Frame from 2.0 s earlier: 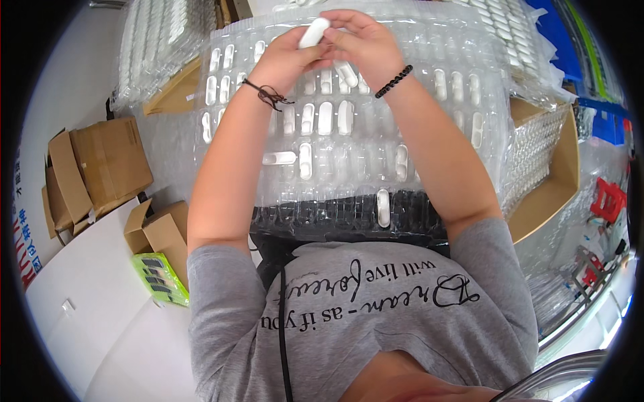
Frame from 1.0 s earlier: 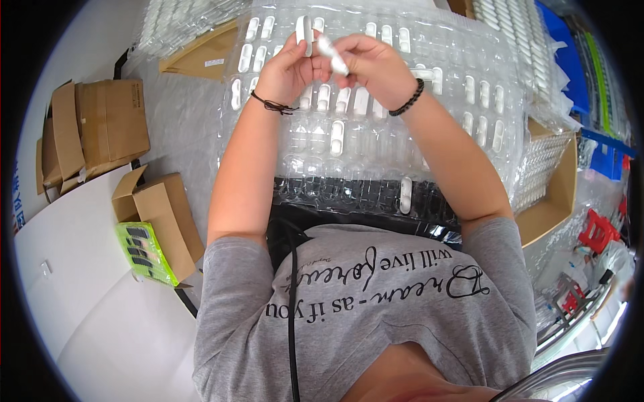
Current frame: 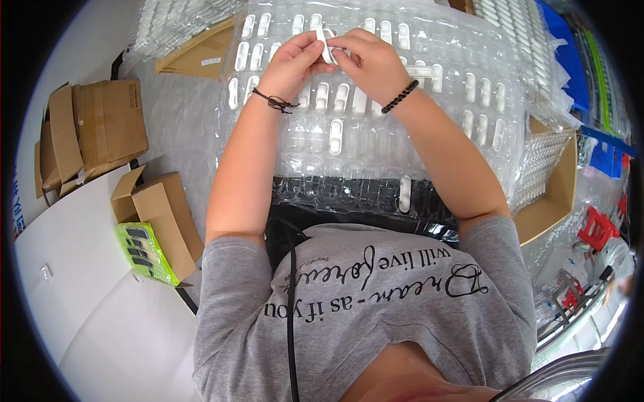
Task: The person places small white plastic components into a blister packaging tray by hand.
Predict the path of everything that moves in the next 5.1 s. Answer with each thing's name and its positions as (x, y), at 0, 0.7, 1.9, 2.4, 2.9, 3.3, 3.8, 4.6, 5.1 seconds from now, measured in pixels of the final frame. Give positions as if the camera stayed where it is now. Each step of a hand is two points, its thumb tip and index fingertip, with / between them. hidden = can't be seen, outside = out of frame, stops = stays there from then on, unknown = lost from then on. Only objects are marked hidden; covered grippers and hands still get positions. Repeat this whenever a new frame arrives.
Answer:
white oval plastic component: (419, 71) (419, 71) (422, 71) (370, 32) (350, 35) (360, 41) (362, 37) hidden hidden
white oval plastic shell: (387, 59) (387, 59) (387, 59) (387, 59) (387, 59) hidden hidden (388, 24) (327, 53)
left hand: (319, 41)/(330, 42) (325, 48)/(334, 50) outside (359, 35)/(366, 25) (349, 35)/(355, 31) (358, 46)/(360, 39) (359, 36)/(362, 35) (386, 4)/(382, 2) (321, 39)/(336, 34)
right hand: (336, 57)/(329, 47) (338, 52)/(332, 45) (427, 65)/(419, 60) (377, 38)/(364, 31) (370, 38)/(366, 33) (370, 45)/(365, 41) (375, 41)/(368, 37) (397, 21)/(399, 17) (401, 98)/(377, 96)

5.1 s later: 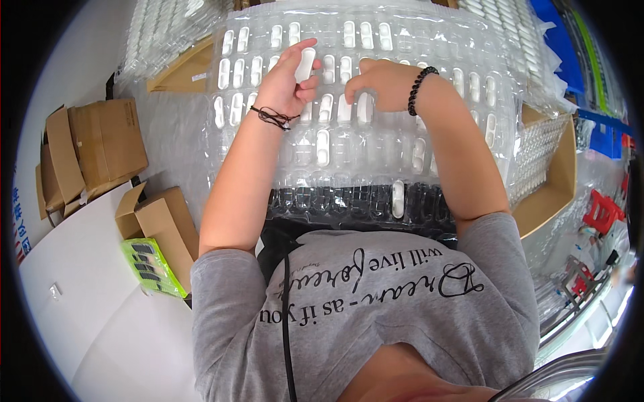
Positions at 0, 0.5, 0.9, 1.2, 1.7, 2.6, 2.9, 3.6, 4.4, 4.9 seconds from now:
white oval plastic shell: (305, 64) (316, 74) (312, 77) (308, 78) (307, 78) (302, 85) (300, 83) (308, 92) (303, 62) (305, 64)
white oval plastic shell: (365, 108) (354, 78) (335, 57) (326, 59) (326, 57) (317, 48) (314, 47) (334, 59) (331, 48) (342, 26)
left hand: (297, 51)/(313, 44) (318, 57)/(328, 52) (319, 57)/(325, 51) (316, 57)/(319, 53) (314, 50)/(320, 48) (315, 55)/(321, 49) (310, 51)/(321, 45) (324, 57)/(332, 50) (325, 60)/(326, 49) (322, 57)/(318, 48)
right hand: (384, 102)/(359, 102) (359, 87)/(348, 81) (335, 64)/(334, 52) (334, 67)/(342, 57) (337, 60)/(342, 54) (335, 62)/(324, 56) (348, 52)/(335, 43) (344, 53)/(339, 44) (341, 51)/(340, 45) (358, 25)/(350, 20)

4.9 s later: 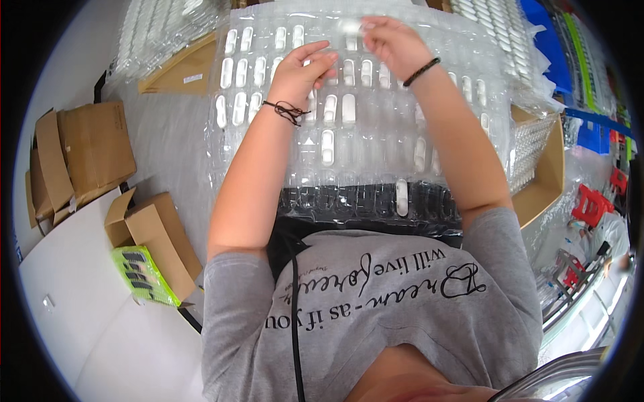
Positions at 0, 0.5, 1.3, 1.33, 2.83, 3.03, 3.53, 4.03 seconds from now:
white oval plastic shell: (313, 63) (313, 64) (333, 50) (335, 50) (353, 25) (325, 57) (315, 44) (325, 42)
left hand: (333, 57)/(327, 48) (311, 56)/(313, 36) (335, 49)/(330, 42) (337, 50)/(331, 44) (334, 53)/(331, 43) (338, 51)/(336, 39) (317, 40)/(320, 36) (308, 38)/(322, 35)
right hand: (369, 28)/(361, 22) outside (346, 60)/(346, 55) (347, 58)/(347, 54) (357, 35)/(346, 21) (343, 57)/(334, 48) (362, 39)/(353, 39) (355, 35)/(352, 32)

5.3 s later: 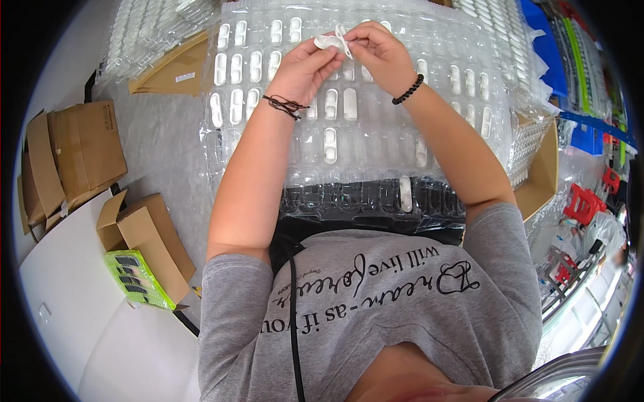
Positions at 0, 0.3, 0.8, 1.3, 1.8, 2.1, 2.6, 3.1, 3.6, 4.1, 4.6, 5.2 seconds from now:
white oval plastic shell: (328, 42) (339, 50) (337, 50) (339, 52) (330, 45) hidden hidden hidden hidden hidden hidden hidden
white oval plastic shell: (350, 104) (350, 104) (350, 104) (350, 104) (350, 104) (350, 104) (350, 104) (352, 77) (366, 74) (314, 41) (327, 63) (345, 60)
white plastic insert: (330, 145) (330, 145) (330, 145) (330, 145) (330, 145) (330, 145) (330, 145) (330, 145) (330, 145) (335, 150) (339, 74) (354, 70)
left hand: (327, 42)/(337, 41) (333, 46)/(339, 47) (332, 49)/(340, 50) (336, 50)/(344, 52) (323, 44)/(333, 47) (289, 31)/(304, 29) (299, 36)/(308, 30) (321, 41)/(327, 35) (353, 61)/(358, 55) (296, 36)/(313, 31) (326, 42)/(340, 38) (347, 60)/(352, 48)
right hand: (350, 48)/(345, 41) (350, 52)/(343, 46) (346, 57)/(337, 51) (348, 54)/(340, 49) (337, 45)/(330, 42) outside (357, 64)/(342, 65) (362, 84)/(348, 76) (371, 57)/(365, 59) (348, 146)/(339, 147) (344, 90)/(343, 87) (361, 66)/(355, 61)

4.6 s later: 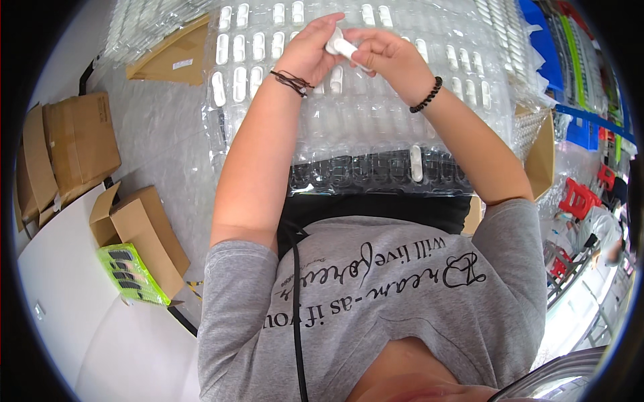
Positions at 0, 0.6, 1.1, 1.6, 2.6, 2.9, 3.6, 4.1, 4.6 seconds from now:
white oval plastic shell: (333, 40) (351, 38) (344, 33) (357, 43) hidden hidden hidden hidden hidden
white plastic insert: (347, 49) (359, 48) (361, 50) (359, 44) hidden hidden hidden hidden hidden
left hand: (333, 20)/(346, 19) (353, 39)/(356, 29) (341, 30)/(348, 21) (356, 41)/(360, 26) (332, 11)/(342, 18) (333, 19)/(342, 22) (370, 60)/(371, 54) (360, 107)/(362, 94) (262, 151)/(268, 137)
right hand: (351, 66)/(349, 64) (366, 45)/(360, 41) (368, 55)/(360, 47) (364, 50)/(358, 43) outside outside (439, 112)/(432, 94) (483, 132)/(489, 111) (458, 145)/(463, 122)

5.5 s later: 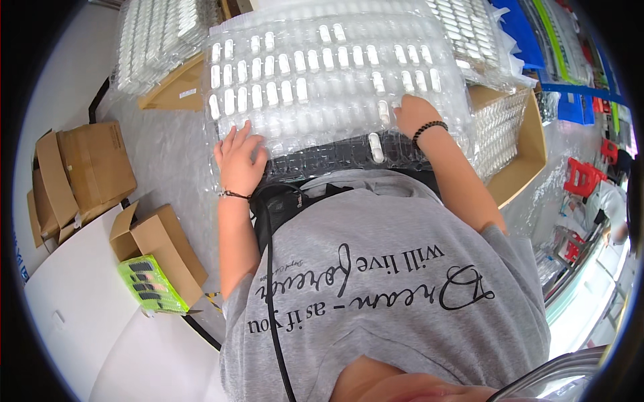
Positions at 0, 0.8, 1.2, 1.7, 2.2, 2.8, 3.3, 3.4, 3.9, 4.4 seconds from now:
clear plastic blister tray: (332, 94) (330, 81) (330, 77) (322, 65) (331, 62) (335, 69) (335, 79) (334, 78) (332, 61) (335, 58)
left hand: (261, 152)/(261, 142) (208, 136)/(196, 125) (205, 132)/(195, 117) (205, 94)/(206, 92) (269, 101)/(250, 94) (254, 106)/(236, 96) (209, 121)/(196, 120) (211, 130)/(205, 128) (200, 104)/(194, 104) (209, 112)/(214, 111)
right hand: (396, 113)/(404, 111) (399, 96)/(408, 89) (454, 93)/(459, 96) (458, 68)/(469, 62) (425, 70)/(432, 60) (434, 72)/(446, 62) (458, 86)/(463, 79) (458, 86)/(463, 78) (458, 69)/(467, 64) (448, 86)/(457, 78)

